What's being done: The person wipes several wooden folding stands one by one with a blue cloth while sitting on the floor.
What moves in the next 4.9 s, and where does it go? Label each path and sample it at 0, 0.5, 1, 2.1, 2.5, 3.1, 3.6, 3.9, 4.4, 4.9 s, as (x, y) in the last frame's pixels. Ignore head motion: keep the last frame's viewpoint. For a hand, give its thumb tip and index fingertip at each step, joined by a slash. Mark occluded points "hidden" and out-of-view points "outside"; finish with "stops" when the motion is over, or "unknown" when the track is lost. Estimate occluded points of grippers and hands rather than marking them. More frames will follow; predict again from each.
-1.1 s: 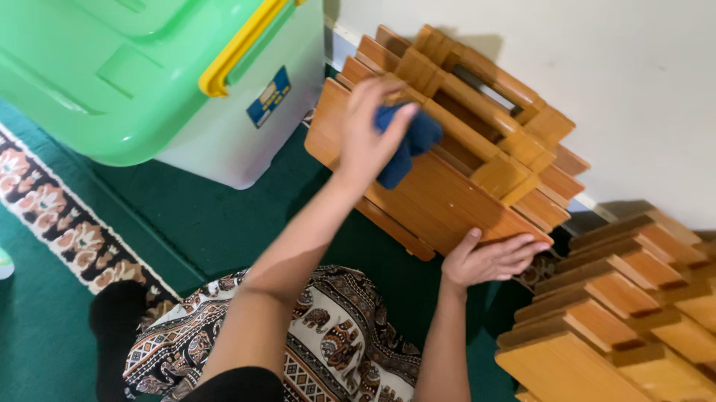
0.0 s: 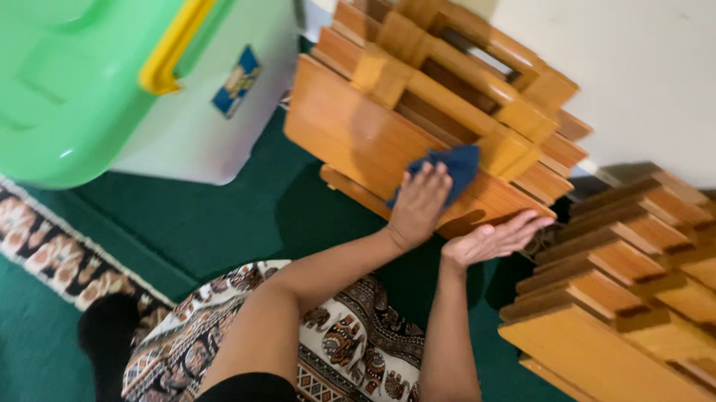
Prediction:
blue cloth: (450, 171) (503, 230) (409, 169) (453, 260) (427, 271) (309, 326) outside outside outside outside
yellowish wooden folding stand: (610, 357) (610, 357) (610, 357) outside outside outside outside outside outside outside
left hand: (432, 198)/(436, 172) (484, 249)/(508, 235) (387, 188)/(407, 168) (441, 261)/(450, 244) (413, 272)/(423, 253) (258, 346)/(291, 292) outside outside (370, 381)/(380, 344) (375, 379)/(367, 336)
right hand: (493, 227)/(538, 214) (553, 269)/(560, 231) (503, 279)/(529, 259) (615, 377)/(668, 347) outside outside outside outside outside outside/(515, 385)

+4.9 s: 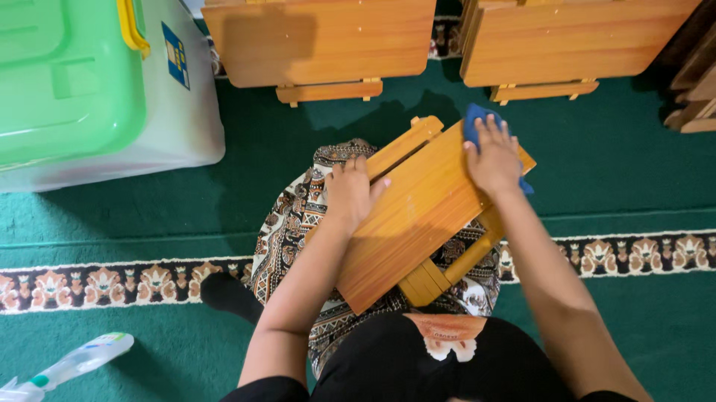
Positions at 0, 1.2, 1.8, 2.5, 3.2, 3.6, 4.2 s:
blue cloth: (483, 128) (420, 191) (436, 186) (444, 166) (398, 173) (507, 160) (445, 189)
yellowish wooden folding stand: (423, 212) (412, 233) (422, 234) (408, 222) (434, 214) (436, 213) (426, 226)
left hand: (385, 180)/(363, 164) (302, 233)/(312, 212) (350, 236)/(313, 215) (370, 219)/(346, 187) (357, 210)/(344, 180) (363, 218)/(343, 190) (313, 225)/(318, 212)
right hand: (463, 147)/(474, 122) (413, 222)/(415, 184) (447, 205)/(440, 180) (431, 146)/(434, 122) (405, 205)/(402, 177) (499, 153)/(504, 134) (443, 192)/(437, 170)

